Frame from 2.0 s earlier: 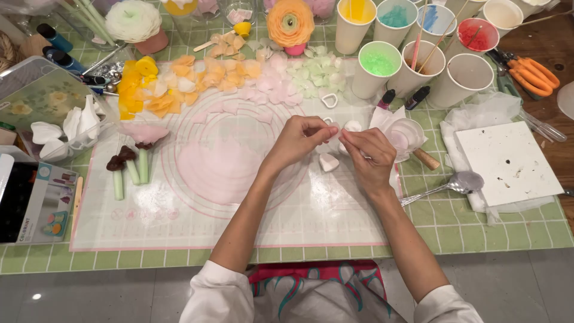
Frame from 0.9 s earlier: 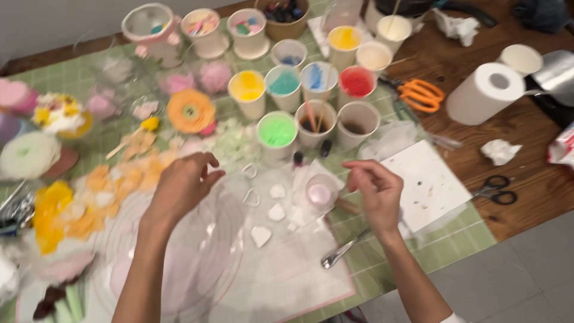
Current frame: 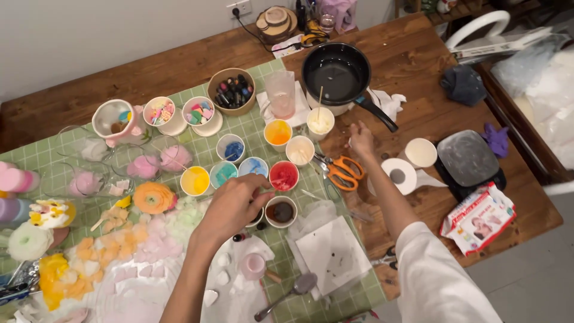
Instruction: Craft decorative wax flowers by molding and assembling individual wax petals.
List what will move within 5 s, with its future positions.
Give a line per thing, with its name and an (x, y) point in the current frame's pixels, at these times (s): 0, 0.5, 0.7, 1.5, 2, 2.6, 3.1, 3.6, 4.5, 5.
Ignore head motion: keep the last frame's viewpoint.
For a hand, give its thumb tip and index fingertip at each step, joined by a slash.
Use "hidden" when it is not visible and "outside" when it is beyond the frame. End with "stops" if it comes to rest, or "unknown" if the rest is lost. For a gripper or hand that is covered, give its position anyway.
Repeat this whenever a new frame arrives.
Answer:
black saucepan: (335, 74) (335, 74) (335, 74) (335, 74) (356, 55) (363, 56) (364, 61) (348, 107) (295, 174) (257, 292)
left hand: (269, 196)/(267, 190) (269, 181)/(265, 176) (270, 179)/(268, 174) (267, 178)/(263, 173) (267, 178)/(264, 174) (243, 189)/(240, 185) (215, 207)/(212, 203) (201, 224)/(200, 221) (119, 313)/(119, 306) outside
right hand: (352, 124)/(357, 120) (372, 118)/(373, 122) (374, 116)/(377, 119) (426, 112)/(402, 114) (386, 119)/(395, 127) (392, 119)/(395, 122) (409, 124)/(410, 128) (425, 161)/(431, 173) (412, 181)/(419, 189) (406, 170)/(420, 185)

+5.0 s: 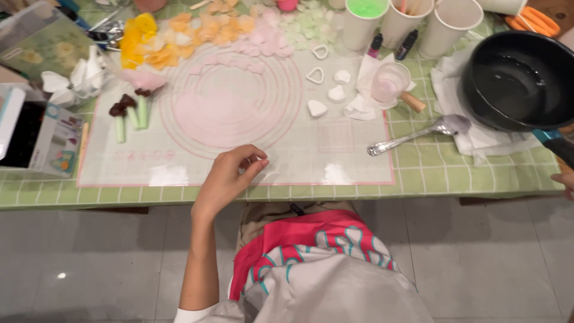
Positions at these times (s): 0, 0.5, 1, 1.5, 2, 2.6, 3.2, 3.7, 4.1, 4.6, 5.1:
white petal-shaped outline cutter: (315, 75) (315, 75) hidden hidden hidden (115, 144) (116, 137) (185, 130) (200, 134) (192, 134) (194, 130)
left hand: (264, 160)/(262, 157) (269, 136)/(270, 131) (327, 122)/(335, 111) (220, 100)/(210, 102) (209, 107)/(199, 103) (100, 137)/(102, 131) (131, 127)/(122, 128) (199, 128)/(187, 127) (197, 123)/(191, 125) (196, 136)/(192, 123) (195, 137)/(192, 124)

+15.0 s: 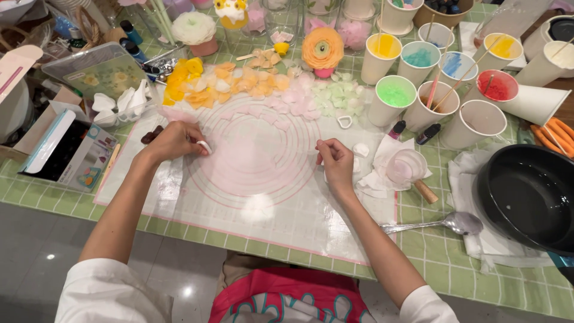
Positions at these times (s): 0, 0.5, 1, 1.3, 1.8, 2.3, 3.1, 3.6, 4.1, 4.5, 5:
white petal-shaped outline cutter: (204, 146) (212, 112) (332, 121) (329, 129) (325, 127) (332, 128) (331, 128) (330, 155) stops
small white petal mold half: (361, 150) (361, 150) hidden hidden hidden hidden hidden (354, 154) (351, 149) (348, 139) (338, 142)
pale pink wax petal: hidden (213, 113) (331, 124) (329, 133) (328, 132) (332, 133) (334, 133) (334, 140) (323, 124) (334, 129) (338, 139)
left hand: (203, 155)/(205, 148) (218, 122)/(222, 119) (334, 124)/(340, 117) (332, 129)/(336, 123) (332, 133)/(337, 130) (334, 132)/(331, 131) (329, 125)/(330, 125) (331, 142)/(335, 139) (323, 117)/(324, 118) (331, 123)/(329, 124) (338, 139)/(335, 137)
right hand: (320, 143)/(318, 151) (318, 143)/(316, 151) (338, 136)/(343, 119) (336, 137)/(338, 122) (337, 139)/(339, 125) (348, 131)/(340, 123) (343, 135)/(338, 129) (359, 130)/(353, 126) (358, 146)/(352, 123) (356, 135)/(353, 125) (349, 137)/(340, 128)

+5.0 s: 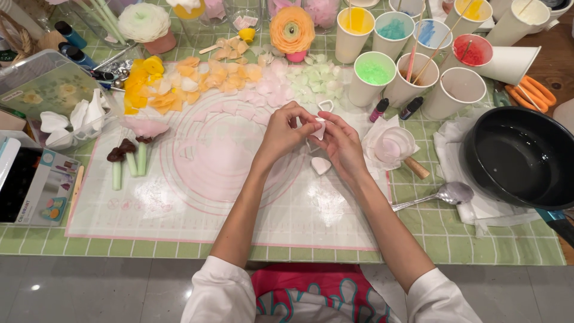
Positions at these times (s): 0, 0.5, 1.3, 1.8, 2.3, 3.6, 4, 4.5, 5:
small white petal mold half: (318, 128) (321, 127) (321, 129) (348, 114) (331, 118) (330, 115) (325, 116) (321, 124) (321, 125)
white petal mold half: (320, 165) (320, 165) (320, 165) (321, 167) (313, 118) (329, 109) (324, 110) (320, 117) (321, 119)
pale pink wax petal: (318, 127) (320, 127) (320, 128) (348, 113) (331, 117) hidden hidden hidden hidden
left hand: (319, 126)/(315, 125) (320, 125)/(318, 120) (320, 121)/(320, 116) (318, 179)/(321, 158) (317, 132)/(312, 108) (325, 121)/(325, 108) (321, 124)/(320, 106) (319, 127)/(320, 117) (319, 127)/(320, 120)
right hand: (330, 122)/(319, 114) (332, 120)/(321, 112) (330, 121)/(323, 113) (363, 109)/(356, 100) (344, 116)/(334, 105) (334, 119)/(336, 97) (327, 124)/(330, 103) (324, 129)/(325, 113) (325, 130)/(325, 115)

